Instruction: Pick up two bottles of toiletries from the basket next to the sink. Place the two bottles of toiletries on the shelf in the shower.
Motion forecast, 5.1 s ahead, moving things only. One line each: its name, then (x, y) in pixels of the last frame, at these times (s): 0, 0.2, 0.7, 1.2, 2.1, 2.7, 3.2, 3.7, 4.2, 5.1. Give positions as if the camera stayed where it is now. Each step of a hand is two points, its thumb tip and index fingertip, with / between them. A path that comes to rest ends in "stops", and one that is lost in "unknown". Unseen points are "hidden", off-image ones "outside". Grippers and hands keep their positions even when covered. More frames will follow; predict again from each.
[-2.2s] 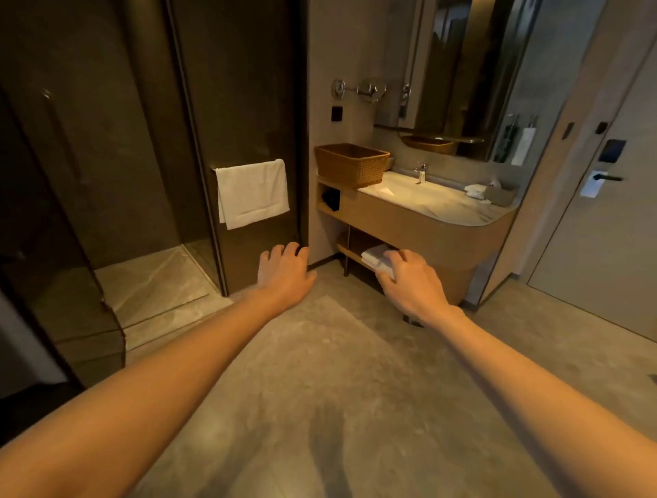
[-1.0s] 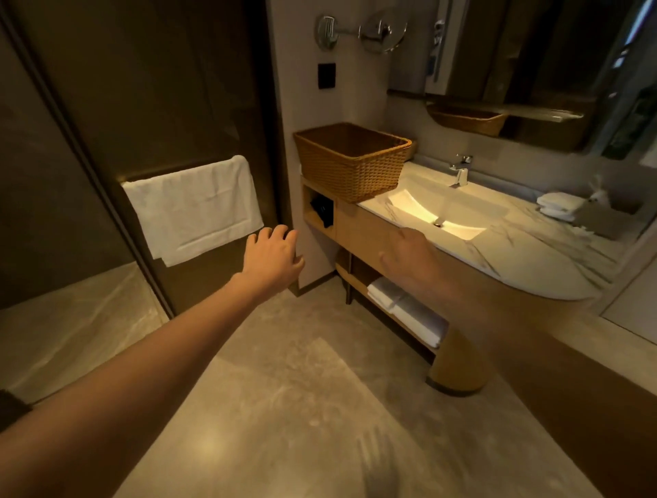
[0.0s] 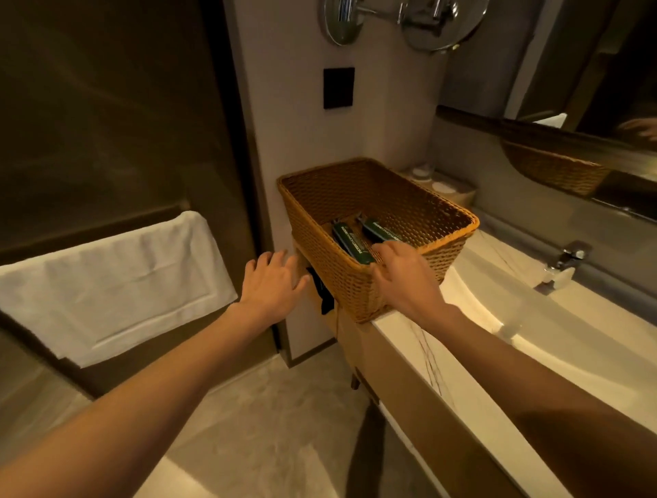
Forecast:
dark green body cleanser pump bottle: hidden hidden (337, 253) (337, 253) (349, 247) (346, 212) (228, 137) outside outside outside
dark green shampoo pump bottle: (352, 244) (352, 244) (352, 244) (355, 243) (388, 196) (389, 171) (267, 119) outside outside outside
left hand: (306, 273)/(295, 253) (312, 222)/(301, 207) (325, 204)/(317, 192) (334, 211)/(331, 202) (361, 245)/(345, 243) (359, 212)/(340, 201) (244, 135)/(215, 113) outside outside outside
right hand: (373, 260)/(375, 243) (362, 215)/(366, 194) (346, 210)/(352, 196) (340, 244)/(348, 244) (373, 197)/(380, 188) (374, 171)/(382, 163) (252, 122)/(262, 99) outside outside outside

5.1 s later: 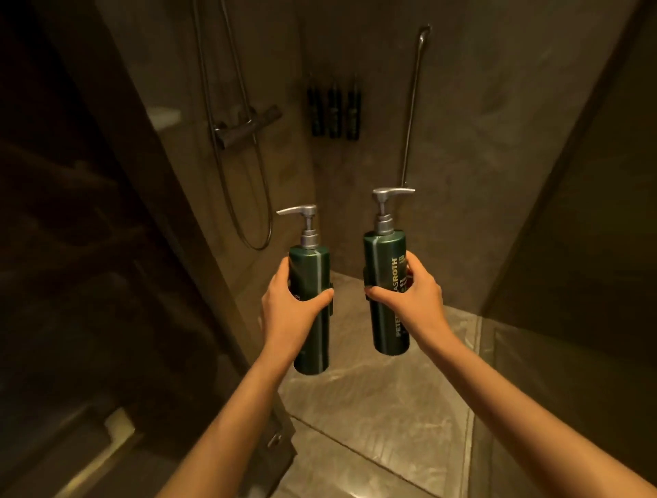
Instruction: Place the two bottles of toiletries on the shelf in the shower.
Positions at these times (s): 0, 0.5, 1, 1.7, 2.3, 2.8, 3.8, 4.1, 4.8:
dark green body cleanser pump bottle: (310, 305) (298, 198) (227, 111) (103, 70) (86, 74) (77, 77) hidden hidden hidden
dark green shampoo pump bottle: (387, 289) (352, 183) (271, 91) (148, 46) (129, 58) (127, 58) hidden hidden hidden
left hand: (333, 291)/(301, 254) (314, 183)/(282, 159) (243, 89)/(211, 66) (125, 44)/outside (138, 82)/(87, 57) (128, 86)/(85, 67) (324, 276)/(309, 288) (406, 335)/(400, 357) outside
right hand: (367, 291)/(384, 257) (337, 180)/(350, 158) (260, 89)/(260, 74) (134, 47)/(130, 19) (149, 87)/(130, 72) (147, 82)/(135, 70) (305, 256)/(291, 265) (364, 300)/(349, 312) (350, 468)/(333, 496)

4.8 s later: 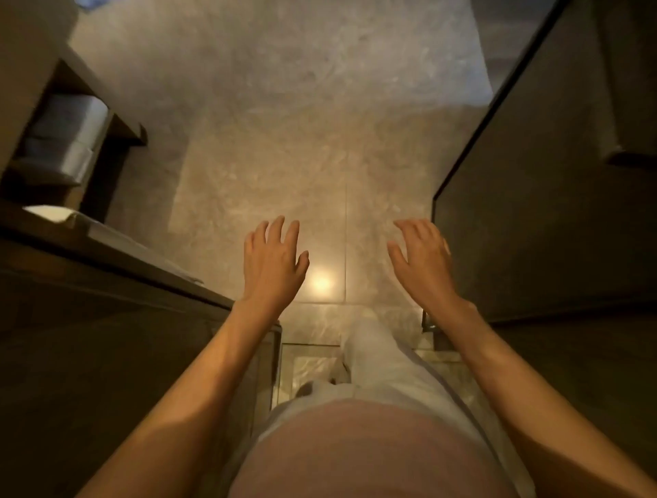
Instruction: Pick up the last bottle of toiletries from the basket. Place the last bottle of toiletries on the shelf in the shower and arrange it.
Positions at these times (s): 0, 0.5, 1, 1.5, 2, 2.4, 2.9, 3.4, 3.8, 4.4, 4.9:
left hand: (305, 250)/(293, 221) (280, 119)/(262, 105) (176, 9)/outside outside outside outside outside outside outside outside outside
right hand: (393, 242)/(398, 224) (339, 105)/(338, 93) outside outside outside outside outside outside outside outside outside

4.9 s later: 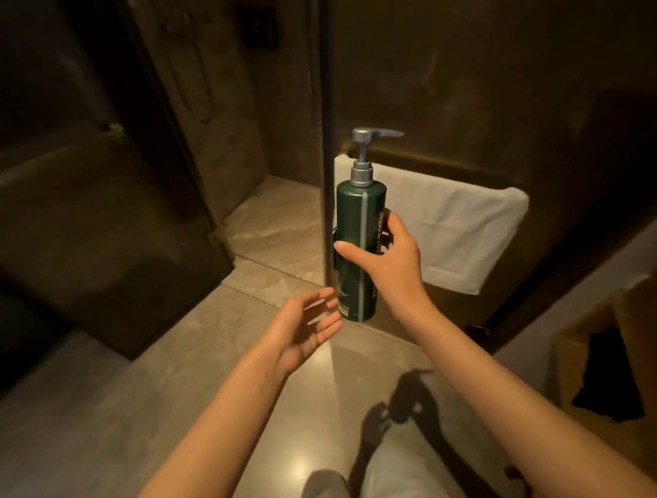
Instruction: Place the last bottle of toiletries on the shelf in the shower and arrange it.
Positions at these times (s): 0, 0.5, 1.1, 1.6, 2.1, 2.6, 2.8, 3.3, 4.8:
dark green body cleanser pump bottle: (358, 247) (239, 211) (215, 117) (203, 47) (210, 16) outside outside outside outside
left hand: (323, 296)/(337, 296) (227, 271)/(237, 267) (204, 164)/(214, 163) (194, 90)/(204, 92) (201, 56)/(207, 56) (161, 22)/(164, 21) (133, 5)/(133, 4) outside outside
right hand: (337, 243)/(360, 211) (224, 210)/(239, 192) (204, 118)/(215, 105) (196, 47)/(209, 40) (203, 15)/(209, 9) outside outside outside outside

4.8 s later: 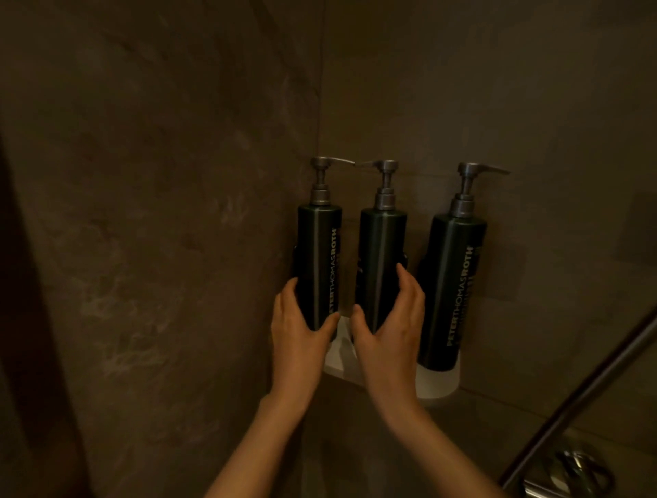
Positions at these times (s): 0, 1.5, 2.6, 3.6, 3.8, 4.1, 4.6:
left hand: (339, 310)/(298, 271) (341, 308)/(301, 264) (336, 308)/(305, 266) (336, 301)/(314, 262) (376, 300)/(352, 255) (402, 303)/(356, 252) (406, 305)/(363, 252)
right hand: (356, 305)/(397, 263) (345, 294)/(397, 251) (350, 302)/(397, 261) (363, 303)/(400, 261) (415, 305)/(448, 266) (418, 307)/(476, 278) (415, 303)/(461, 280)

